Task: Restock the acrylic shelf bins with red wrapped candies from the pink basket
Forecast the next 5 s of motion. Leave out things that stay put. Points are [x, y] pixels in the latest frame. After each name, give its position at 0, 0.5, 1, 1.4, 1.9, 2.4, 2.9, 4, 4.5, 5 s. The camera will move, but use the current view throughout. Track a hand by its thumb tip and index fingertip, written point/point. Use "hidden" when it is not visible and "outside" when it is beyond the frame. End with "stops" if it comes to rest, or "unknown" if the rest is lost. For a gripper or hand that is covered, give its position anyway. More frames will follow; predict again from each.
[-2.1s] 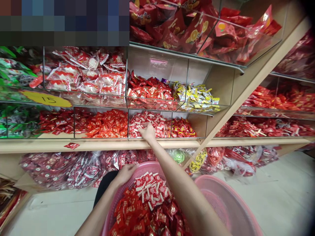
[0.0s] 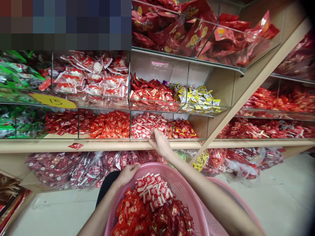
red and white wrapped candy: hidden [144, 133] [154, 175] [152, 185] hidden hidden hidden hidden hidden hidden
red and white wrapped candy: hidden hidden hidden hidden hidden [160, 124] [158, 138] hidden hidden hidden
right hand: [149, 139]/[150, 135] [142, 135]/[145, 129] [157, 178]/[156, 175] [157, 195]/[153, 188] [154, 137]/[154, 135] [162, 129]/[159, 128] [164, 140]/[162, 139] [156, 151]/[154, 148] [139, 134]/[144, 127] [140, 135]/[143, 130]

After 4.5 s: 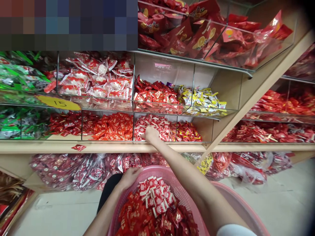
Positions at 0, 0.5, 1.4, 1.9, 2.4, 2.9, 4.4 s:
red and white wrapped candy: [145, 133] [145, 135] [149, 163] [149, 189] hidden hidden hidden
right hand: [142, 136]/[147, 129] [143, 137]/[146, 132] [152, 166]/[156, 159] [151, 201]/[150, 193] [154, 170]/[154, 169] [163, 130]/[160, 130] unknown

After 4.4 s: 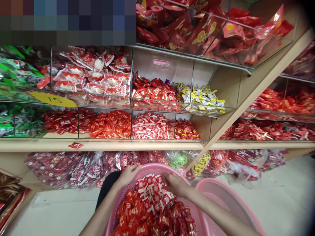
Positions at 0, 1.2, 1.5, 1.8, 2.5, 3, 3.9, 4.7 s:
pink basket of red candies: [157, 209] [157, 209] [156, 209] [156, 210] [156, 206] [158, 202] [156, 212] [156, 211]
red and white wrapped candy: hidden [162, 125] [162, 152] [167, 175] hidden hidden hidden hidden
red and white wrapped candy: hidden hidden hidden hidden hidden [160, 127] [163, 165] [169, 187]

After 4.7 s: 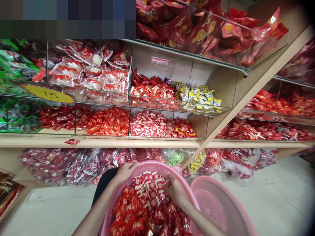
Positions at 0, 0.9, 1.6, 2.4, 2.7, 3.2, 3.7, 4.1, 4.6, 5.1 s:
pink basket of red candies: [152, 207] [153, 202] [153, 206] [153, 207] [153, 209] [152, 209] [153, 205] [151, 201] [148, 200] [143, 194]
red and white wrapped candy: hidden hidden [157, 123] [160, 129] [154, 160] [148, 180] hidden hidden hidden hidden
left hand: [138, 165]/[135, 172] [138, 164]/[136, 171] [138, 164]/[136, 172] [138, 164]/[137, 171] [139, 164]/[136, 171] [138, 164]/[136, 172] [139, 165]/[136, 173] [131, 170]/[133, 168] [123, 172]/[125, 165] [137, 159]/[136, 164]
right hand: [167, 186]/[165, 181] [160, 131]/[156, 123] [161, 129]/[153, 123] [161, 131]/[156, 122] [156, 167]/[153, 155] [151, 187]/[145, 177] [152, 176]/[149, 170] [188, 180]/[194, 168] [189, 191]/[189, 182] [188, 192]/[183, 185]

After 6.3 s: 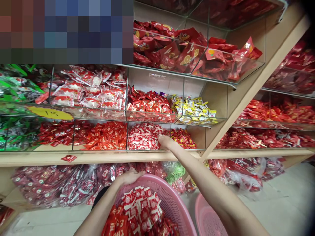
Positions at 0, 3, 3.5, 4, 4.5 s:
pink basket of red candies: [144, 215] [143, 222] [146, 220] [147, 216] [146, 214]
red and white wrapped candy: [159, 139] [149, 180] [147, 184] hidden hidden
right hand: [163, 147]/[158, 141] [147, 182]/[148, 176] [147, 187]/[146, 181] [155, 144]/[152, 138] [151, 146]/[145, 142]

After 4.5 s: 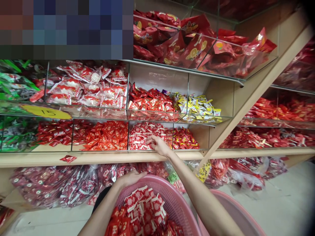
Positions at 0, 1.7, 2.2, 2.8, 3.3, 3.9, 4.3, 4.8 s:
pink basket of red candies: [149, 216] [148, 230] [150, 227] [152, 223] [150, 220] [151, 225] [150, 228] [147, 229]
red and white wrapped candy: [149, 141] [151, 186] [154, 186] hidden hidden hidden hidden hidden
red and white wrapped candy: hidden hidden hidden hidden hidden [162, 130] [161, 135] [154, 194]
right hand: [153, 146]/[147, 141] [154, 190]/[150, 185] [157, 187]/[152, 183] [162, 156]/[157, 151] [162, 136]/[160, 132] [163, 137]/[160, 132] [163, 139]/[159, 131] [154, 197]/[153, 182]

